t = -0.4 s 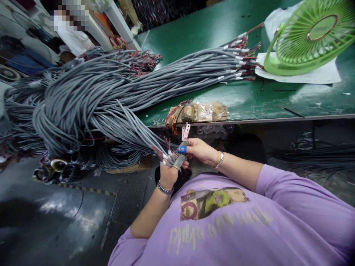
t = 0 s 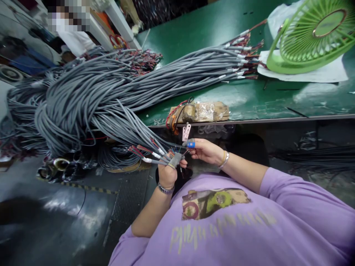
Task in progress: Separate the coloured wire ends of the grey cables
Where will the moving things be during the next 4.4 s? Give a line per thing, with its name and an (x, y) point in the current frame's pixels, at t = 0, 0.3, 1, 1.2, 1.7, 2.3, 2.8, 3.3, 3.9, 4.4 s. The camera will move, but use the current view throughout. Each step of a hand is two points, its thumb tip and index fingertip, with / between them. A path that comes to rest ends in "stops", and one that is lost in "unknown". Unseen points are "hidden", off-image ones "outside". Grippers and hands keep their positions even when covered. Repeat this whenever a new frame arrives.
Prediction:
bunch of grey cables with coloured wire ends: (139, 134) (140, 134) (137, 134) (135, 130) (134, 131) (134, 130) (134, 131) stops
left hand: (179, 154)/(182, 158) (180, 155)/(183, 160) (177, 153)/(180, 156) (182, 149)/(184, 154) (186, 147)/(187, 154) (182, 148)/(184, 153) stops
right hand: (188, 146)/(188, 145) (181, 150)/(185, 149) (192, 132)/(190, 141) (187, 123)/(183, 136) (186, 120)/(181, 132) (186, 125)/(183, 134) (187, 124)/(182, 133) (190, 123)/(184, 132) (189, 121)/(184, 134) (192, 119)/(182, 132)

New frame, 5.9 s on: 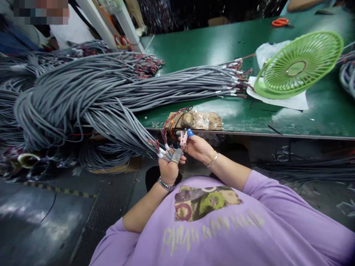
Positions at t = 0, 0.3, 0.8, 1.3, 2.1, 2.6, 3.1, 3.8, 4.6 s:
left hand: (180, 150)/(181, 155) (182, 151)/(182, 156) (179, 152)/(181, 157) (180, 156)/(181, 160) (182, 156)/(182, 162) (181, 155)/(183, 161) (180, 150)/(183, 155) (180, 154)/(182, 159) (177, 155)/(179, 160)
right hand: (186, 128)/(181, 136) (187, 127)/(181, 136) (190, 127)/(182, 136) (184, 151)/(184, 152) (180, 152)/(184, 154) (179, 150)/(183, 153) (187, 130)/(177, 141) (191, 145)/(185, 151) (181, 153)/(182, 154)

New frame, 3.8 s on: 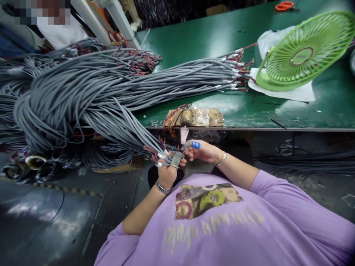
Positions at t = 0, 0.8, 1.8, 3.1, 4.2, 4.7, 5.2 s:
right hand: (191, 143)/(185, 149) (181, 152)/(183, 152) (182, 154)/(185, 154) (190, 124)/(180, 135) (188, 123)/(179, 134) (185, 131)/(181, 137) (186, 124)/(179, 134)

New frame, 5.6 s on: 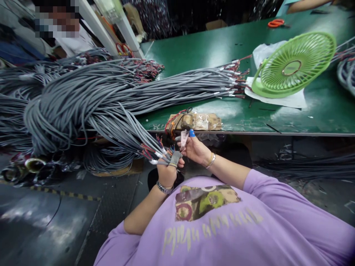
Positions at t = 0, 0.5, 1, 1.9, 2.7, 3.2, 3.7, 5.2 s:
left hand: (178, 152)/(180, 156) (178, 150)/(179, 154) (179, 150)/(179, 155) (180, 151)/(180, 158) (178, 154)/(180, 160) (179, 158)/(180, 165) (175, 154)/(177, 160) (174, 155)/(178, 158)
right hand: (190, 128)/(180, 139) (186, 131)/(181, 141) (185, 128)/(179, 137) (185, 131)/(180, 139) (189, 135)/(185, 144) (183, 156)/(185, 157) (186, 148)/(185, 154) (193, 134)/(188, 144)

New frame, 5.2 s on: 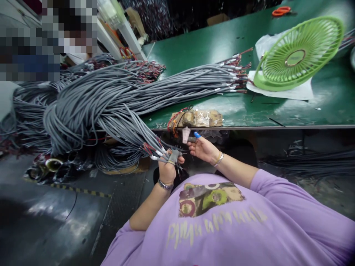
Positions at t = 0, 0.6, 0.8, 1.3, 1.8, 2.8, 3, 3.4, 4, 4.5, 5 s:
bunch of grey cables with coloured wire ends: (139, 134) (130, 144) (131, 149) (128, 153) (126, 152) (138, 133) stops
left hand: (177, 151)/(180, 155) (180, 159)/(182, 161) (185, 166)/(185, 164) (168, 177)/(172, 168) (172, 165)/(177, 160) (188, 158)/(185, 163) (191, 163)/(186, 167) (181, 155)/(182, 161) (179, 154)/(180, 159) (184, 158)/(184, 163) (180, 156)/(182, 162)
right hand: (194, 131)/(190, 141) (186, 160)/(187, 159) (183, 171)/(182, 160) (197, 154)/(198, 158) (184, 168)/(184, 169) (183, 153)/(187, 153) (181, 156)/(187, 156) (180, 153)/(187, 153) (180, 157)/(187, 157) (178, 156)/(182, 155) (180, 155)/(184, 154)

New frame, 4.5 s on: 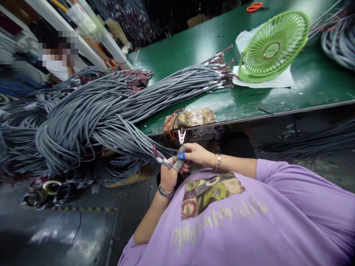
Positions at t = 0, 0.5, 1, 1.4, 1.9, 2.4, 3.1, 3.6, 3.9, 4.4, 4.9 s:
left hand: (183, 159)/(184, 163) (179, 157)/(182, 163) (179, 156)/(180, 159) (179, 157)/(182, 162) (179, 154)/(180, 160) (184, 148)/(184, 155) stops
right hand: (177, 157)/(181, 156) (178, 156)/(182, 155) (180, 155)/(185, 155) (178, 153)/(181, 154) (188, 133)/(186, 143) (184, 125)/(180, 139) (186, 124)/(177, 137) (181, 128)/(180, 138) (181, 127)/(179, 137) (184, 126)/(179, 137) (182, 131)/(178, 137)

